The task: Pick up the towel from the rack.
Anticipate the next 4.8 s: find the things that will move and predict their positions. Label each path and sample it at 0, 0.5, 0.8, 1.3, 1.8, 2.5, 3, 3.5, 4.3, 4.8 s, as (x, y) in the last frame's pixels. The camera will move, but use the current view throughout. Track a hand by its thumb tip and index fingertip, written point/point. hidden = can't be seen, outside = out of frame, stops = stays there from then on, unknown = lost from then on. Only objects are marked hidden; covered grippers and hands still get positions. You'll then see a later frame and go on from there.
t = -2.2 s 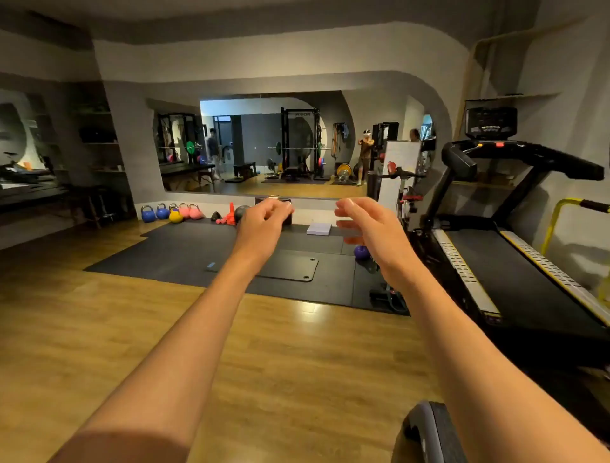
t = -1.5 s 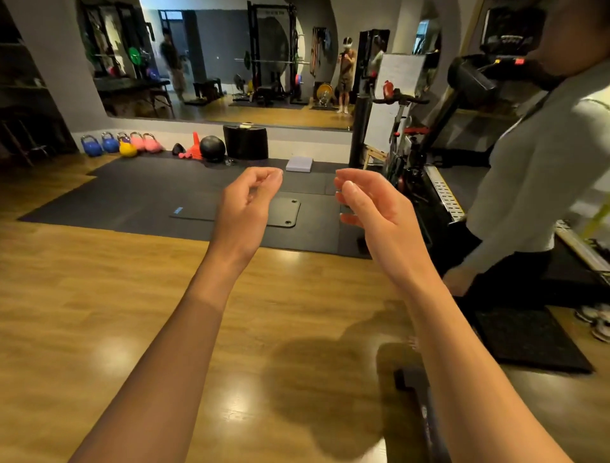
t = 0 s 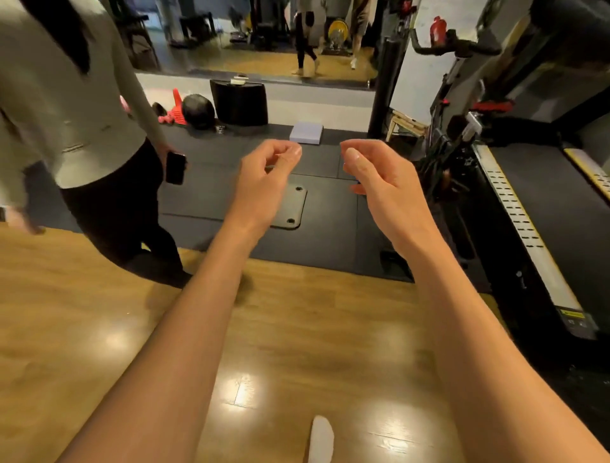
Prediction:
left hand: (295, 146)/(304, 148) (262, 66)/(266, 68) (249, 34)/(253, 36) (246, 15)/(248, 16) outside/(231, 0) outside outside (221, 11)/(221, 12) (229, 64)/(230, 68) (235, 77)/(233, 80)
right hand: (349, 149)/(338, 142) (292, 62)/(287, 62) (273, 37)/(270, 35) (264, 15)/(261, 15) outside outside outside (231, 10)/(231, 11) (237, 65)/(238, 67) (238, 78)/(237, 78)

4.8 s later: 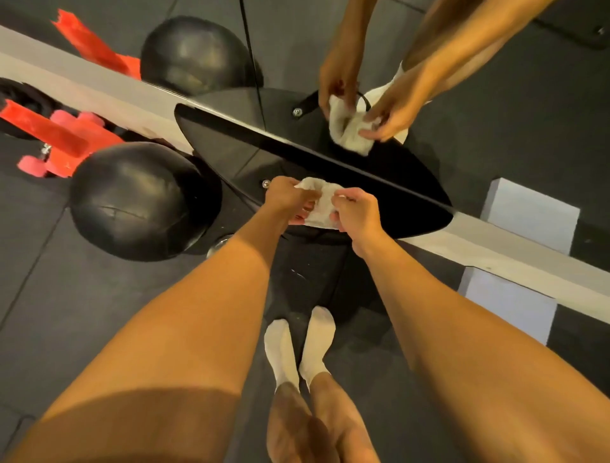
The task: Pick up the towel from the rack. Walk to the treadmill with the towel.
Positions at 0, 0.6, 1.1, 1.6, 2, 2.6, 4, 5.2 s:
small white towel: (319, 202) (596, 167) hidden hidden hidden hidden hidden hidden
left hand: (317, 198)/(307, 191) outside unknown
right hand: (336, 199)/(332, 195) outside unknown

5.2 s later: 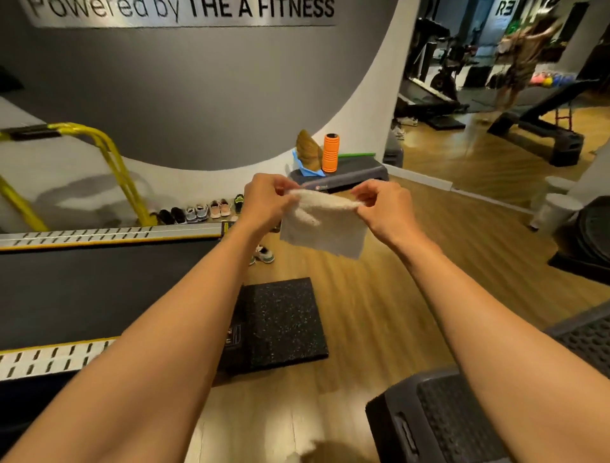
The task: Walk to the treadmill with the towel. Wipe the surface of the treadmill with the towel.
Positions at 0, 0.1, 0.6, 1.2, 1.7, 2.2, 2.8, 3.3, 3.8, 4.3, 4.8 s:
small white towel: (323, 221) (312, 209) (265, 153) (194, 130) (154, 118) (90, 117) outside outside outside outside outside
left hand: (299, 193)/(299, 185) (287, 181)/(291, 176) (239, 139)/(242, 136) (167, 125)/(168, 117) (129, 113)/(127, 109) (61, 111)/(61, 110) outside outside outside outside outside
right hand: (356, 205)/(350, 190) (344, 187)/(337, 177) (283, 132)/(282, 133) (204, 110)/(205, 114) (162, 97)/(162, 102) (97, 98)/(97, 101) outside outside outside outside outside

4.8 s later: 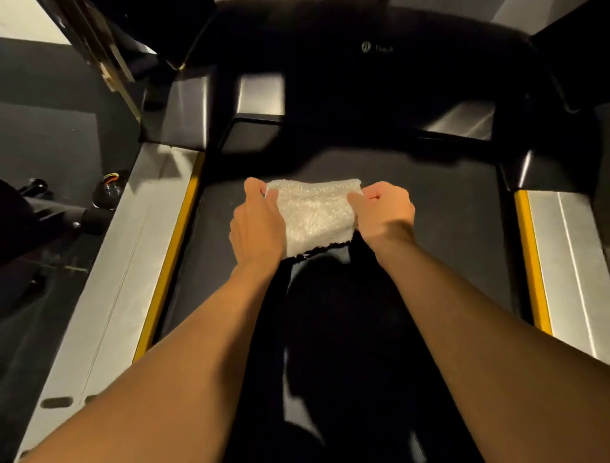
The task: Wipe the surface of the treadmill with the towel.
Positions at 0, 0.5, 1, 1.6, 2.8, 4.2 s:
small white towel: (315, 215) (287, 208) (271, 175) (263, 143) (292, 173) (373, 167)
left hand: (268, 186)/(263, 197) (239, 219)/(233, 197) (243, 219)/(239, 203) (240, 218)/(235, 200) (240, 220)/(235, 198) (343, 210)/(330, 188)
right hand: (355, 194)/(362, 214) (265, 212)/(278, 190) (264, 182)/(259, 166) (260, 139)/(254, 138) (291, 171)/(274, 160) (377, 179)/(364, 158)

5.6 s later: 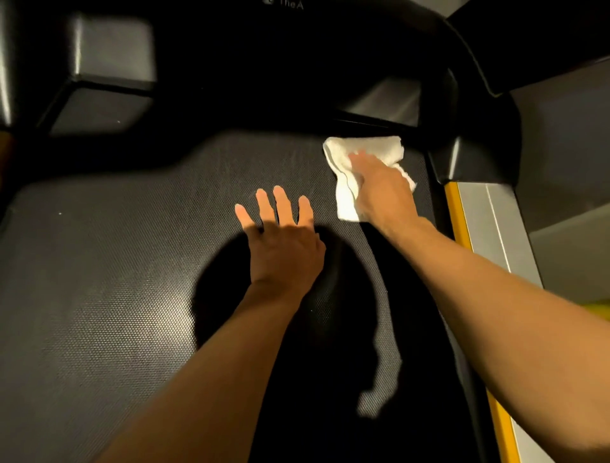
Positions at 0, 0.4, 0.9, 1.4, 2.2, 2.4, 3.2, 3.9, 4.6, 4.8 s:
small white towel: (364, 175) (373, 179) (375, 203) (307, 199) (203, 202) (180, 215) (117, 204) (89, 240) (171, 258) (189, 259)
left hand: (317, 230)/(304, 192) (309, 236)/(298, 200) (311, 234)/(299, 196) (265, 220)/(269, 181) (141, 196)/(125, 165) (93, 189)/(88, 176) (33, 206)/(43, 199) (31, 236)/(35, 234) (142, 255)/(136, 244) (170, 253)/(158, 240)
right hand: (367, 185)/(353, 155) (375, 194)/(366, 158) (377, 218)/(366, 187) (295, 202)/(287, 171) (190, 204)/(177, 168) (170, 224)/(145, 185) (90, 216)/(60, 181) (66, 243)/(52, 226) (160, 255)/(156, 260) (170, 251)/(170, 256)

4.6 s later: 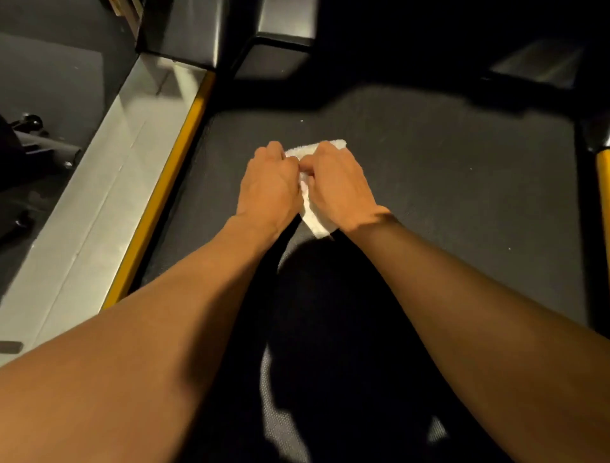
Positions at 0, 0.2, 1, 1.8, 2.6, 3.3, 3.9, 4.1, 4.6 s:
small white towel: (314, 181) (328, 184) (377, 195) (431, 197) (502, 230) (534, 244) (544, 275) (530, 286) (479, 292)
left hand: (295, 173)/(289, 167) (318, 174)/(306, 164) (371, 197)/(362, 188) (420, 208)/(413, 185) (497, 247)/(494, 209) (524, 270)/(521, 240) (523, 269)/(518, 248) (526, 278)/(518, 254) (459, 272)/(449, 260)
right hand: (308, 175)/(302, 181) (315, 174)/(312, 180) (371, 192)/(368, 185) (422, 212)/(415, 191) (501, 244)/(503, 209) (517, 256)/(524, 232) (554, 278)/(542, 251) (517, 270)/(528, 250) (479, 283)/(475, 280)

